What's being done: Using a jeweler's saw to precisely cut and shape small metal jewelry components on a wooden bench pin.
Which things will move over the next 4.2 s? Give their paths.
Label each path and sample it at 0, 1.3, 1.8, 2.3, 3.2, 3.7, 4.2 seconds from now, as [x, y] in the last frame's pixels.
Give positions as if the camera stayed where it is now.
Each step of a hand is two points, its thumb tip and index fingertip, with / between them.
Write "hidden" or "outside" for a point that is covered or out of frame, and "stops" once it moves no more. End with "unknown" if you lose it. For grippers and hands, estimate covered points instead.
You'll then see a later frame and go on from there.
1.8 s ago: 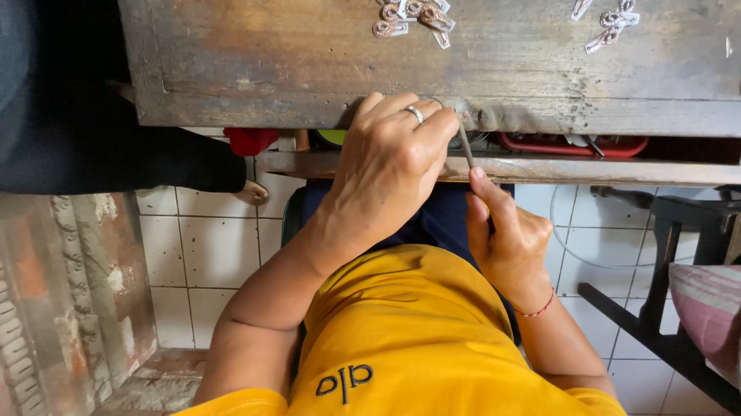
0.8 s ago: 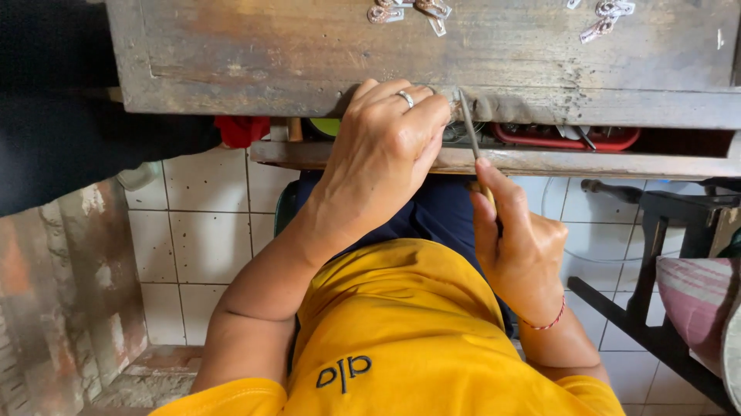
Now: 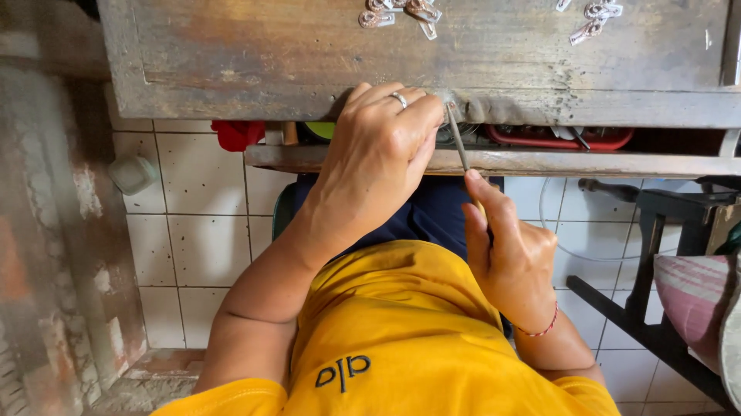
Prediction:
needle file with wooden handle: [470, 173] [466, 166] [464, 168] [482, 156] [471, 174] [486, 132] [459, 149]
right hand: [475, 209]/[475, 180] [470, 195]/[472, 170] [467, 197]/[468, 173] [487, 192]/[489, 162] [478, 207]/[480, 180] [491, 165]/[493, 132] [466, 181]/[462, 154]

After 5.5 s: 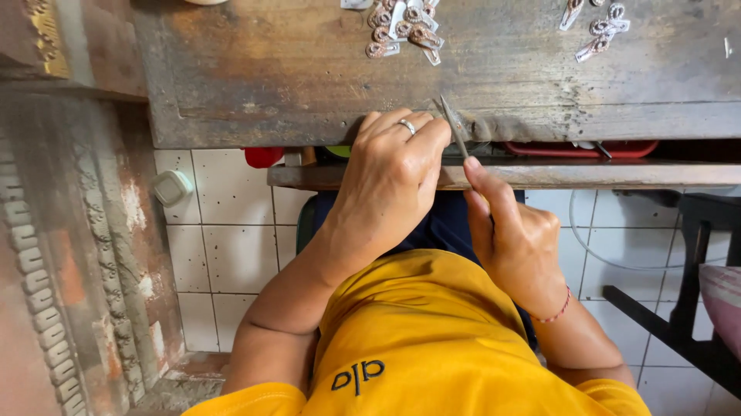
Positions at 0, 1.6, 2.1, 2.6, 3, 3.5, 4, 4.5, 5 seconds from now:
needle file with wooden handle: [469, 163] hidden hidden [688, 54] outside [532, 14] [494, 196] [503, 197] [466, 188]
small ornate metal jewelry piece: [591, 50] [591, 50] [591, 50] [591, 50] [550, 104] [506, 163] [468, 214] [458, 213] [442, 143]

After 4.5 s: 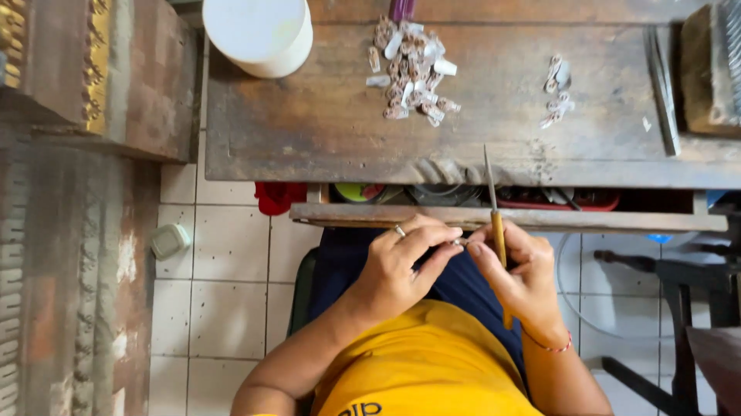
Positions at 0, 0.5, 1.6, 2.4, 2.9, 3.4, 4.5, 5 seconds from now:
needle file with wooden handle: [498, 229] [467, 222] [459, 205] [458, 210] [454, 206] [453, 203] [456, 217] [470, 192]
small ornate metal jewelry piece: [461, 242] [447, 183] [446, 180] stops
left hand: [458, 243]/[460, 229] [446, 181]/[441, 181] [439, 179]/[437, 195] [433, 180]/[435, 193] [432, 171]/[429, 193] [432, 170]/[430, 191] [440, 174]/[436, 195] [442, 174]/[437, 194]
right hand: [471, 242]/[469, 241] [472, 236]/[472, 208] [466, 228]/[462, 207] [468, 236]/[462, 212] [465, 231]/[459, 208] [462, 231]/[459, 206] [464, 238]/[460, 218] [472, 225]/[472, 197]

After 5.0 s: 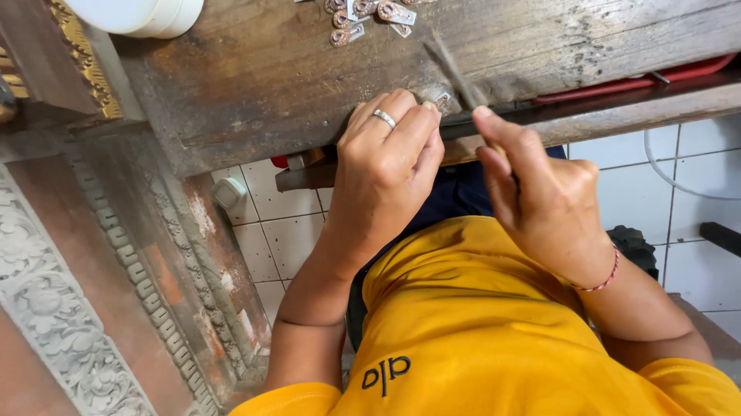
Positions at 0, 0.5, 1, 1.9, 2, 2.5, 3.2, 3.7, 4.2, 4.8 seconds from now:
needle file with wooden handle: [479, 113] [486, 163] [480, 158] [476, 155] [459, 128] [472, 146] [491, 116] [484, 155] [493, 160] [495, 129]
left hand: [422, 113]/[417, 147] [424, 117]/[420, 151] [419, 116]/[417, 148] [422, 120]/[419, 153] [422, 120]/[419, 153] [422, 117]/[421, 148] [430, 115]/[425, 146] [426, 119]/[426, 149] [428, 121]/[433, 140] [432, 117]/[429, 146]
right hand: [488, 157]/[483, 121] [499, 191]/[490, 165] [492, 184]/[481, 157] [492, 180]/[479, 153] [480, 161]/[465, 135] [486, 172]/[473, 145] [498, 152]/[494, 119] [503, 180]/[487, 155] [510, 189]/[499, 161] [503, 165]/[498, 130]

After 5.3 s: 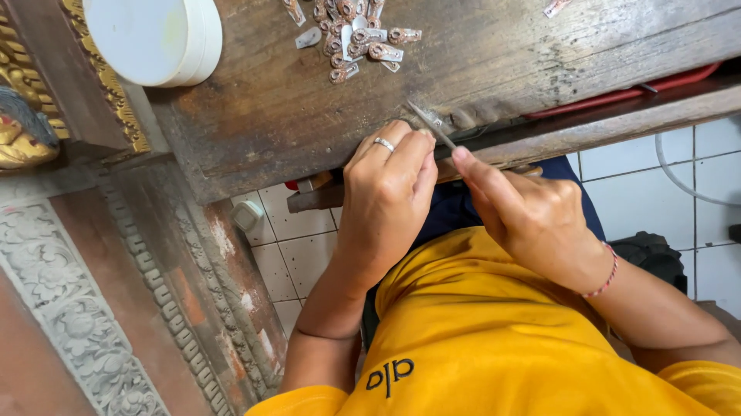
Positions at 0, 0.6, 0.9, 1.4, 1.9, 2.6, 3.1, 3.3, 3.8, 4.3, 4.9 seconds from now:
needle file with wooden handle: [457, 153] [486, 178] [458, 147] [477, 179] [474, 164] [482, 165] [469, 165] [452, 148] [453, 140] [472, 173] [485, 180]
right hand: [481, 185]/[462, 158] [505, 204]/[491, 177] [475, 179]/[462, 152] [491, 209]/[479, 181] [491, 201]/[478, 166] [501, 196]/[489, 165] [484, 192]/[472, 167] [470, 175]/[458, 152] [472, 175]/[458, 146] [494, 203]/[474, 173] [495, 209]/[489, 179]

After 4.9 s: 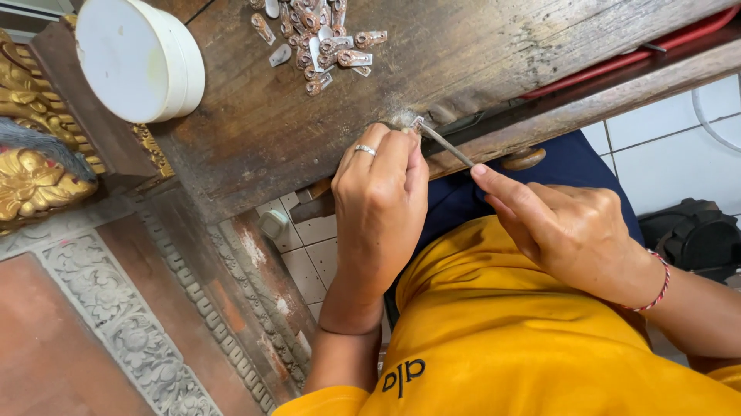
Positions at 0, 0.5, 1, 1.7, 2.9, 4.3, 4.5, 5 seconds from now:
needle file with wooden handle: [477, 170] [465, 144] [448, 144] [459, 128] [442, 143] hidden outside outside
small ornate metal jewelry piece: [416, 124] [415, 127] [413, 117] [414, 124] [413, 119] [344, 67] hidden hidden
left hand: [406, 138]/[409, 165] [407, 137]/[410, 165] [408, 138]/[412, 156] [411, 136]/[412, 156] [408, 138]/[410, 157] [348, 78]/[315, 43] [306, 36]/outside outside
right hand: [493, 199]/[480, 169] [488, 176]/[470, 144] [480, 180]/[455, 152] [483, 164]/[463, 132] [472, 177]/[446, 145] unknown

